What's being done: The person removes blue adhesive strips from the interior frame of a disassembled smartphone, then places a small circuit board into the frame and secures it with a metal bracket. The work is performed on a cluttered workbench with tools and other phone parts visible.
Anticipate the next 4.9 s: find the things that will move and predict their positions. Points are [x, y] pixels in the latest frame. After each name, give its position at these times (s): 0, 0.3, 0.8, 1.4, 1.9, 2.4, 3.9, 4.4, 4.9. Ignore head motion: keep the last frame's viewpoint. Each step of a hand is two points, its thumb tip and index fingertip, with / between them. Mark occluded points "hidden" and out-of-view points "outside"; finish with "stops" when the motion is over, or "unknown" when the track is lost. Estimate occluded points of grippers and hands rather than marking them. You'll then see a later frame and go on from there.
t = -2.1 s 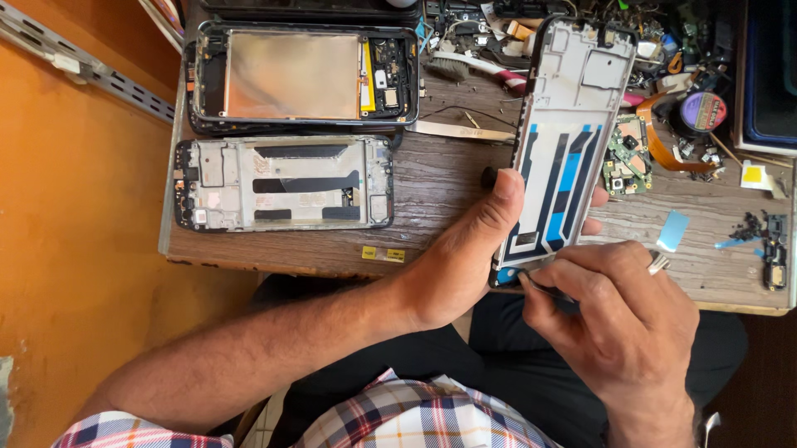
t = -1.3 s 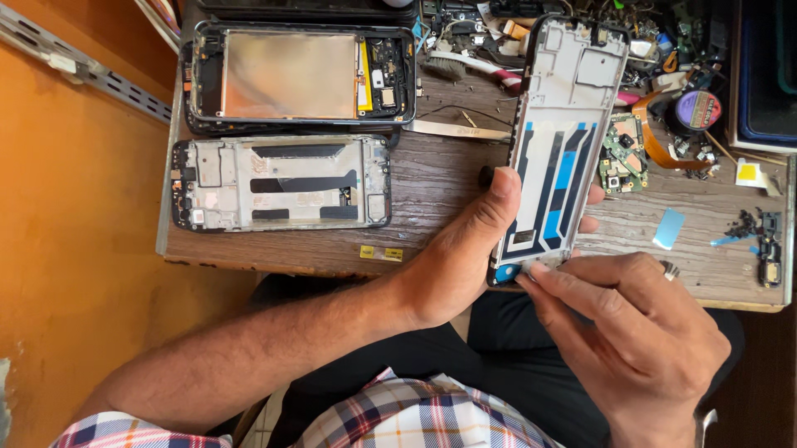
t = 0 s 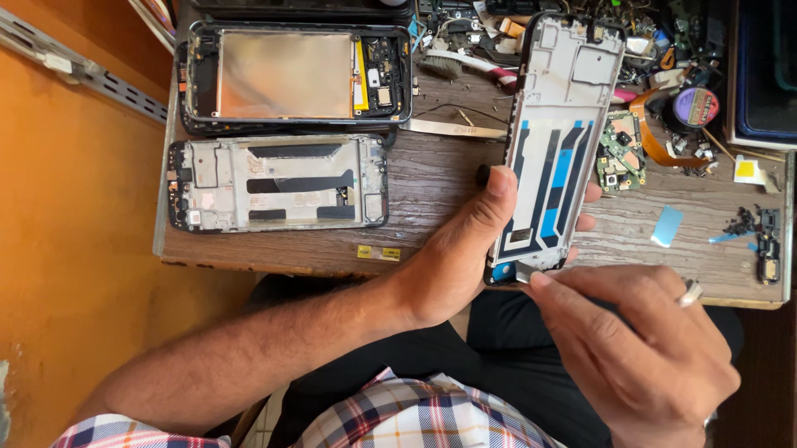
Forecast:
small metal razor blade: [526, 273] [535, 258] [540, 255] [537, 259] [532, 272] [528, 264] [542, 289] [541, 278] [538, 282]
left hand: [493, 173]/[580, 163] [490, 170]/[575, 160] [486, 171]/[572, 162] [487, 169]/[574, 160] [487, 172]/[572, 162] [484, 173]/[573, 165] [494, 193]/[578, 178] [499, 197]/[573, 188] [488, 197]/[561, 191]
right hand: [539, 293]/[545, 270] [543, 272]/[557, 250] [547, 267]/[563, 253] [545, 275]/[559, 254] [535, 287]/[559, 267] [534, 271]/[549, 259] [518, 272]/[542, 269] [522, 262]/[544, 260] [514, 265]/[536, 264]

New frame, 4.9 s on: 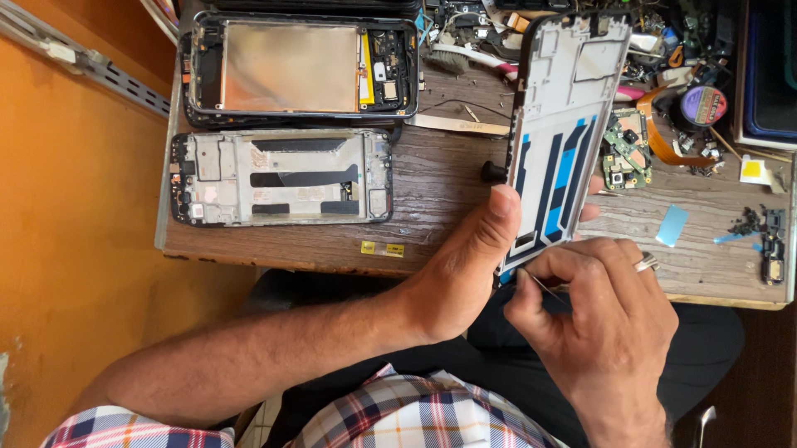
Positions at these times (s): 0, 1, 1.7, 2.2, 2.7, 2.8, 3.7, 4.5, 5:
silver phone frame with blue strips: [564, 143] [558, 124] [603, 128] [592, 125] [592, 120] [593, 123] [595, 125] [592, 126] [544, 95]
small metal razor blade: [545, 286] hidden [576, 242] [568, 244] [567, 250] [561, 255] [562, 263] [571, 267] [580, 238]
small blue adhesive liner with a hole: [506, 276] [514, 262] [535, 247] [540, 249] [546, 249] hidden hidden [538, 248] [538, 228]
left hand: [497, 199]/[572, 193] [492, 156]/[587, 131] [547, 215]/[575, 166] [533, 229]/[568, 140] [533, 235]/[561, 150] [539, 235]/[565, 148] [540, 241]/[563, 143] [549, 212]/[569, 151] [533, 195]/[533, 131]
right hand: [521, 269]/[544, 268] [606, 285]/[630, 265] [593, 263]/[610, 244] [587, 257]/[606, 241] [584, 262]/[604, 244] [577, 270]/[599, 257] [572, 283]/[595, 275] [586, 281]/[611, 262] [573, 253]/[588, 217]

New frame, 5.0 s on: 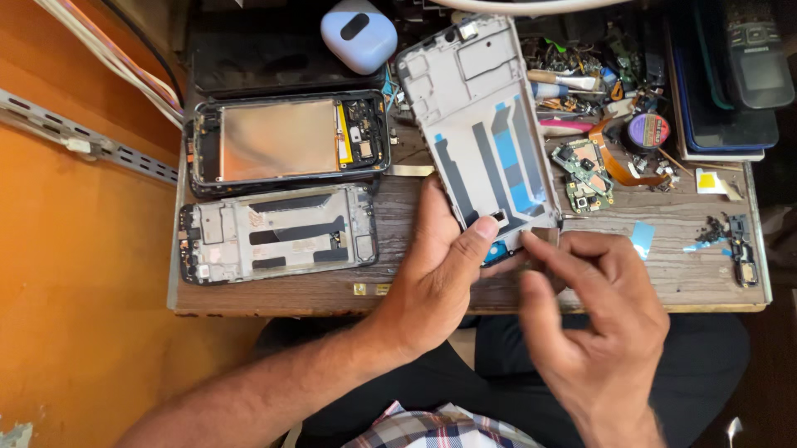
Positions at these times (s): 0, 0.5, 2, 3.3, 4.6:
silver phone frame with blue strips: [482, 139] [481, 142] [457, 135] [438, 126] [444, 130]
small metal razor blade: [533, 259] [533, 257] [647, 275] hidden [513, 245]
small blue adhesive liner with a hole: [494, 253] hidden [610, 267] hidden [596, 261]
small green charging circuit board: [583, 172] [583, 172] [583, 172] [583, 172] [740, 150]
left hand: [483, 224]/[481, 169] [492, 237]/[485, 182] [475, 226]/[454, 146] [452, 201]/[436, 131] [448, 208]/[444, 145]
right hand: [529, 273]/[536, 239] [508, 267]/[521, 239] [621, 276]/[637, 275] [548, 281]/[531, 255] [701, 171]/[731, 154]

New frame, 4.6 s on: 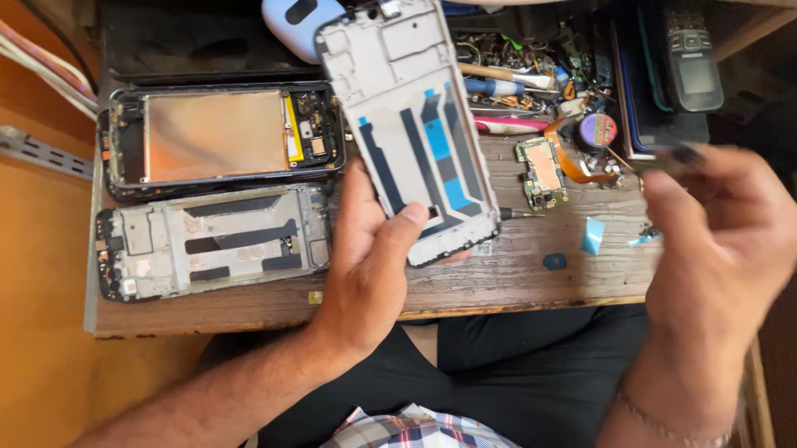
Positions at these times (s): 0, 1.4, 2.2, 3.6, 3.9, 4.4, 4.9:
silver phone frame with blue strips: [410, 134] [456, 153] [451, 151] [451, 149] [453, 140] [462, 122] [476, 121]
small green charging circuit board: [673, 159] [470, 264] [467, 260] [460, 256] [468, 258] [484, 248] [493, 254]
left hand: [415, 212]/[410, 150] [432, 215]/[448, 169] [433, 210]/[444, 162] [434, 208]/[443, 161] [436, 212]/[444, 154] [458, 254]/[443, 142] [468, 262]/[457, 151]
right hand: [642, 178]/[666, 162] [469, 291]/[499, 234] [490, 268]/[498, 229] [476, 281]/[477, 244] [529, 258]/[558, 187] [510, 248]/[529, 196] [518, 241]/[531, 203]

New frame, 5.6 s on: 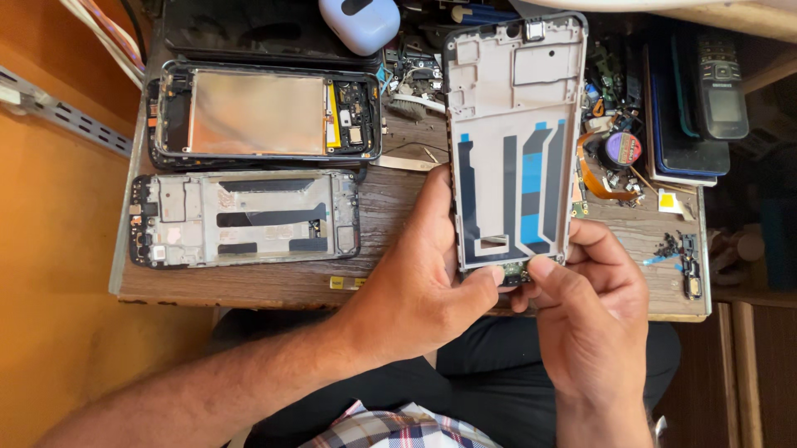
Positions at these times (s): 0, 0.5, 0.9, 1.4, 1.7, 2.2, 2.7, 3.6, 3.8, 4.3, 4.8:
silver phone frame with blue strips: [513, 149] [557, 143] [540, 139] [542, 136] [545, 140] [542, 138] [524, 151] [526, 151] [526, 159] [615, 231] [613, 310]
small green charging circuit board: [513, 271] [534, 258] [527, 254] [512, 259] [509, 261] [521, 267] [518, 268] [514, 272] [509, 276] [549, 315] [551, 347]
left hand: [495, 273]/[496, 165] [482, 260]/[494, 158] [483, 247]/[477, 148] [493, 264]/[485, 170] [494, 255]/[499, 179] [501, 264]/[502, 160] [502, 262]/[497, 156] [504, 275]/[492, 167] [504, 273]/[497, 177] [538, 307]/[555, 248] [611, 346]/[627, 249]
right hand: [545, 263]/[556, 227] [575, 253]/[574, 214] [584, 252]/[576, 210] [543, 259]/[551, 225] [535, 264]/[548, 229] [556, 277]/[580, 257] [539, 271]/[546, 279] [544, 275]/[549, 247] [534, 283]/[542, 253] [737, 192]/[690, 146] [566, 165]/[551, 137]

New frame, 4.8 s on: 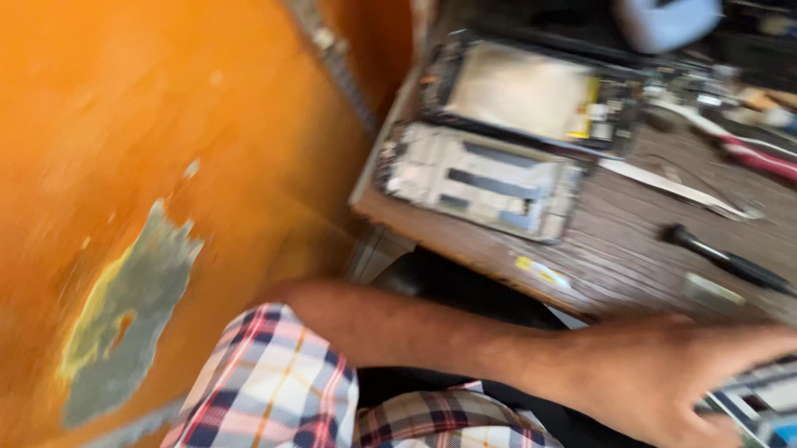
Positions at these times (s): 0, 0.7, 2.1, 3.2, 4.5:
silver phone frame with blue strips: [762, 406] [783, 389] outside outside outside
small metal razor blade: [714, 289] hidden [717, 321] outside outside
small green charging circuit board: [678, 415] outside outside outside outside
left hand: [750, 443]/[796, 346] [795, 386]/[739, 371] [608, 419]/[621, 357] outside outside
right hand: [742, 239]/[726, 208] [794, 290]/[785, 234] [721, 345]/[734, 324] outside outside

